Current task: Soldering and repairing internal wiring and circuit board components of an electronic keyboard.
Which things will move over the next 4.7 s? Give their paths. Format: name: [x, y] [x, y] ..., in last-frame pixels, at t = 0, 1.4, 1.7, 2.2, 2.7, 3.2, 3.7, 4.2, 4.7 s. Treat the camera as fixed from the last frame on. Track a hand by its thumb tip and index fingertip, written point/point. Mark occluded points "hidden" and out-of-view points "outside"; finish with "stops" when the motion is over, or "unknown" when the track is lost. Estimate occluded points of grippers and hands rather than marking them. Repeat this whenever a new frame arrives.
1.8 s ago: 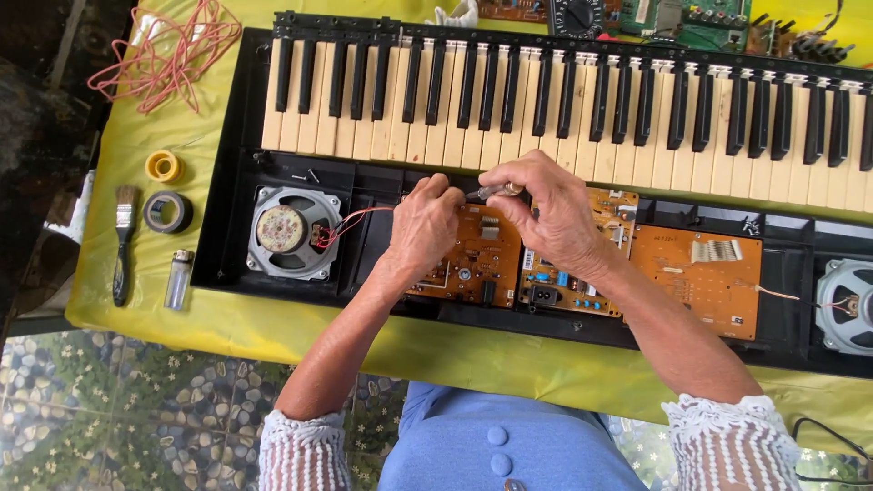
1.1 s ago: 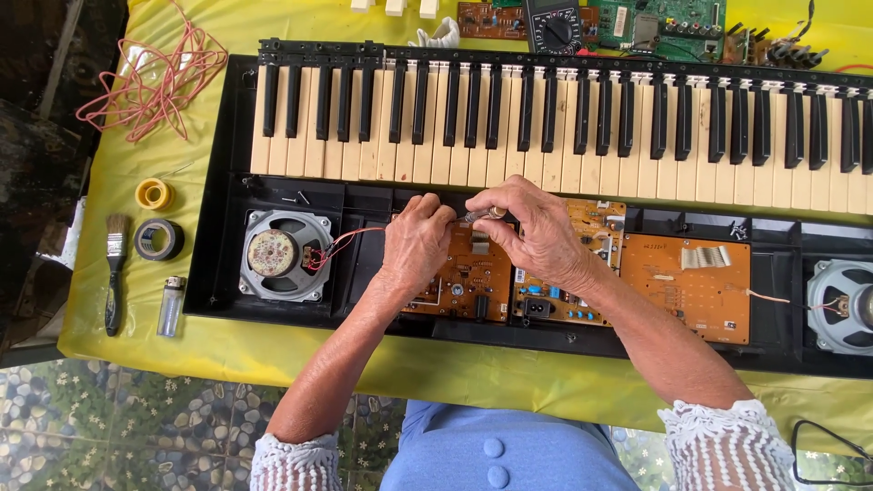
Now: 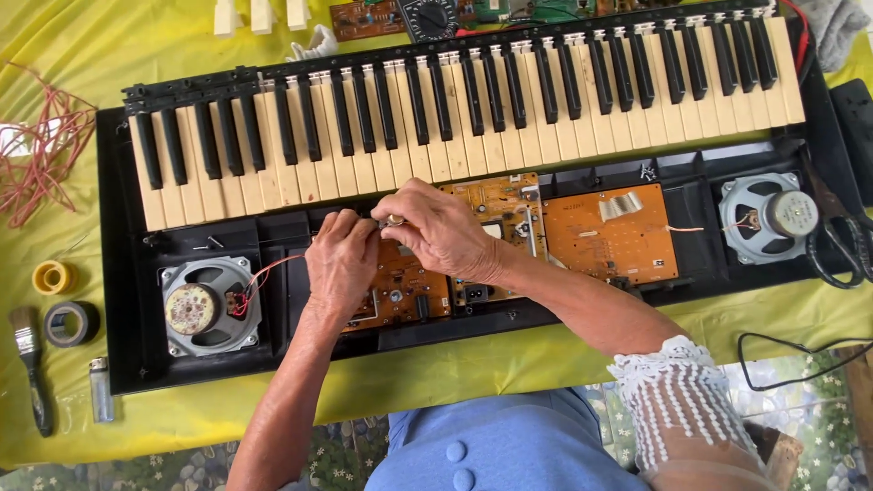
clear-handled tester screwdriver: [389, 221] [386, 215] [386, 207] [389, 213] [383, 214] [380, 213] [370, 232] [360, 238] [361, 236]
right hand: [382, 225]/[375, 213] [381, 226]/[372, 198] [377, 217]/[377, 188] [377, 220]/[379, 198] [368, 220]/[367, 201] [370, 218]/[366, 199] [367, 236]/[359, 227] [355, 242]/[347, 227] [352, 242]/[339, 228]

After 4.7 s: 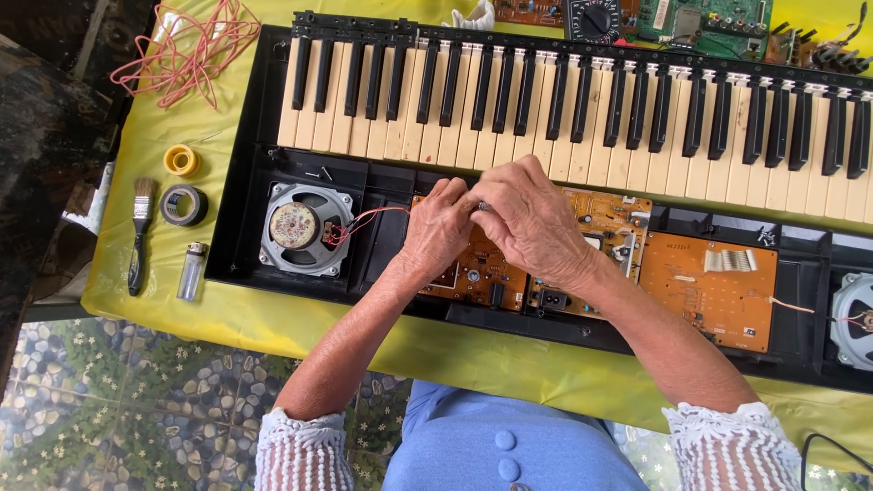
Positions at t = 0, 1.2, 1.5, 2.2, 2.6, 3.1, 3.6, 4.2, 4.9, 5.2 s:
clear-handled tester screwdriver: [483, 206] [497, 174] [500, 172] [494, 181] [494, 182] [493, 183] [490, 185] [488, 192] stops
right hand: [472, 209]/[467, 191] [474, 176]/[480, 154] [479, 175]/[484, 157] [478, 184]/[482, 177] [479, 185]/[483, 179] [476, 187]/[480, 180] [474, 190]/[480, 182] [473, 201]/[480, 190] [474, 193]/[478, 183] [469, 196]/[469, 182]

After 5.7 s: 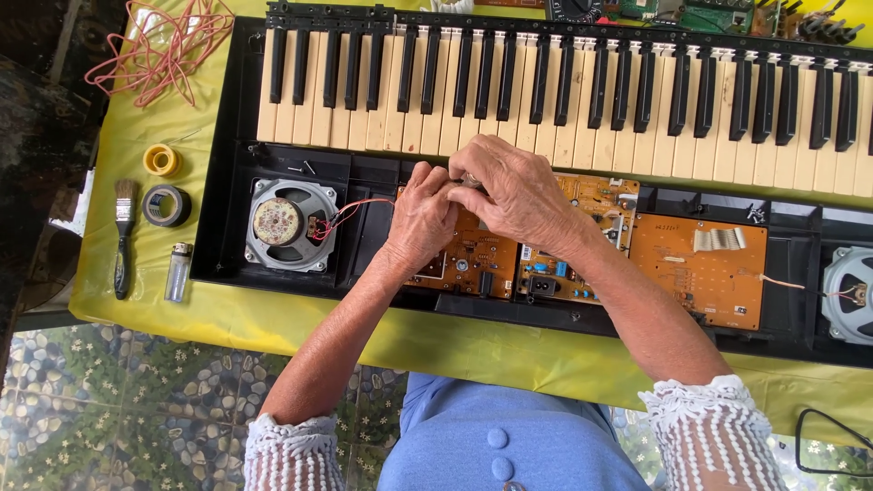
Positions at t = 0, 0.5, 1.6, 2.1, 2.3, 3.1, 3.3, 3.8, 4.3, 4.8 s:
clear-handled tester screwdriver: [468, 183] [476, 170] [453, 168] [462, 163] [453, 166] [467, 163] [462, 163] [525, 133] [505, 138] [478, 149]
left hand: [453, 199]/[452, 202] [445, 201]/[456, 198] [456, 186]/[450, 194] [462, 185]/[461, 183] [457, 180]/[455, 190] [468, 182]/[466, 187] [466, 182]/[471, 173] [449, 184]/[463, 174] [418, 169]/[439, 159] [398, 158]/[425, 149]
right hand: [451, 188]/[455, 175] [453, 173]/[465, 160] [437, 179]/[446, 159] [444, 176]/[450, 159] [438, 182]/[446, 161] [442, 175]/[461, 154] [453, 173]/[447, 158] [516, 138]/[527, 126] [497, 138]/[504, 133] [465, 152]/[471, 141]

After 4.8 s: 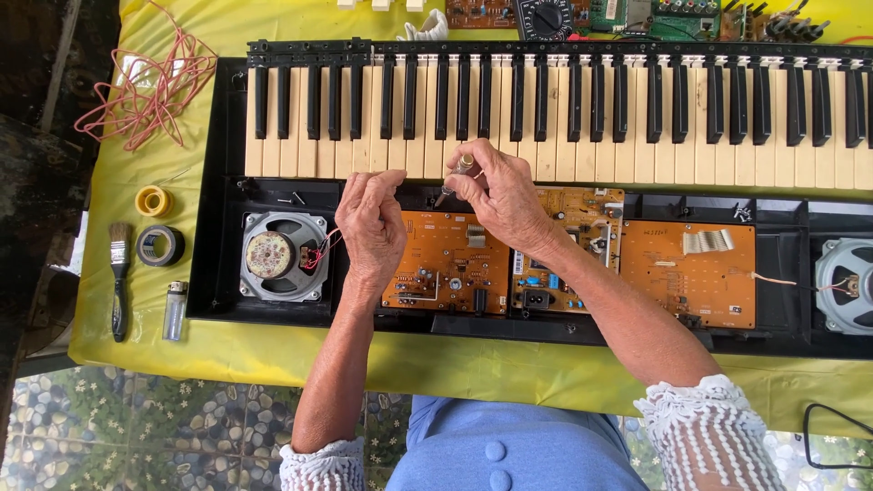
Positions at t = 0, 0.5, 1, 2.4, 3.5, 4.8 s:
clear-handled tester screwdriver: [458, 173] [447, 183] [399, 180] [431, 170] [453, 170] [463, 194]
left hand: [381, 188]/[406, 177] [353, 194]/[379, 181] [308, 227]/[331, 212] [393, 201]/[396, 201] [404, 195]/[403, 194] [397, 207]/[397, 211]
right hand: [446, 177]/[452, 166] [437, 188]/[440, 175] [388, 189]/[391, 175] [419, 172]/[422, 162] [444, 169]/[450, 158] [462, 196]/[466, 183]

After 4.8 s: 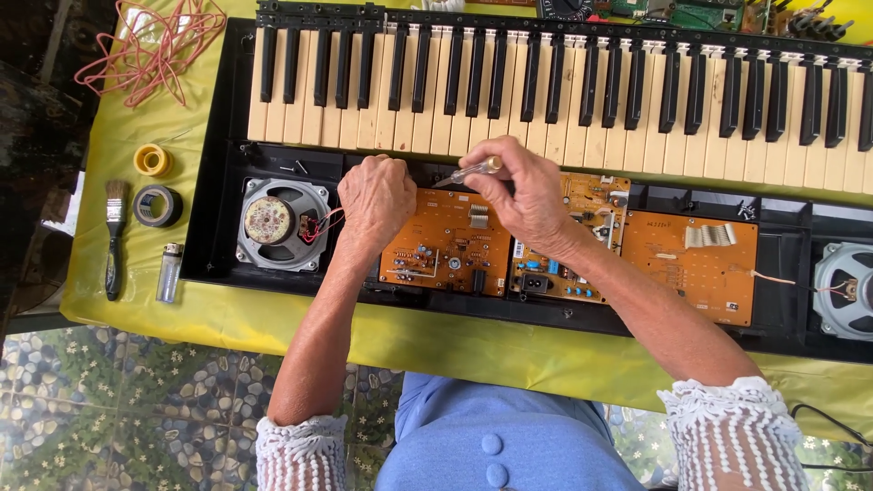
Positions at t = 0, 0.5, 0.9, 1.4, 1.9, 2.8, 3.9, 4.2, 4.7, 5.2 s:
clear-handled tester screwdriver: [469, 170] [447, 160] [453, 162] [445, 161] [450, 158] [452, 158] [459, 151] [467, 154] [545, 201] [550, 200]
left hand: [401, 182]/[400, 186] [398, 184]/[402, 186] [397, 182]/[402, 186] [399, 180]/[407, 180] [406, 179]/[409, 177] [407, 174]/[403, 175] [410, 169]/[405, 173] [416, 172]/[410, 177] [485, 206]/[486, 210] [494, 210]/[492, 210]
right hand: [468, 172]/[473, 158] [446, 163]/[449, 147] [451, 161]/[456, 150] [445, 164]/[450, 150] [452, 155]/[457, 142] [454, 153]/[460, 143] [467, 141]/[471, 134] [472, 148]/[479, 136] [548, 203]/[557, 189] [550, 201]/[557, 188]

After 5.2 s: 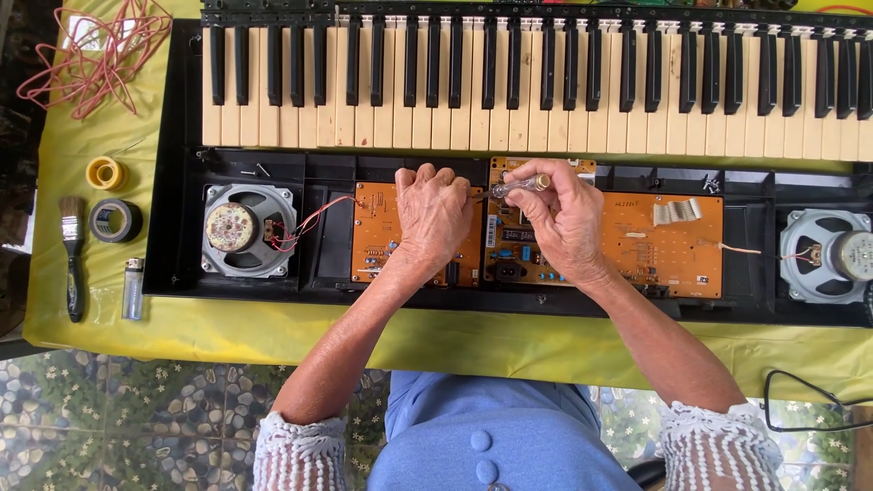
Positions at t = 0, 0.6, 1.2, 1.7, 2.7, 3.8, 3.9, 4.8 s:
clear-handled tester screwdriver: [513, 187] [468, 207] [306, 257] [352, 252] [363, 230] stops
left hand: [464, 201]/[461, 201] [442, 178]/[486, 186] [294, 257]/[310, 245] [351, 248]/[370, 244] [363, 231]/[382, 226] stops
right hand: [513, 189]/[519, 174] [470, 254]/[476, 241] [466, 203]/[476, 200] [475, 187]/[481, 192] [483, 183]/[484, 191] [478, 177]/[478, 181] [480, 186]/[480, 186] [472, 186]/[486, 189]

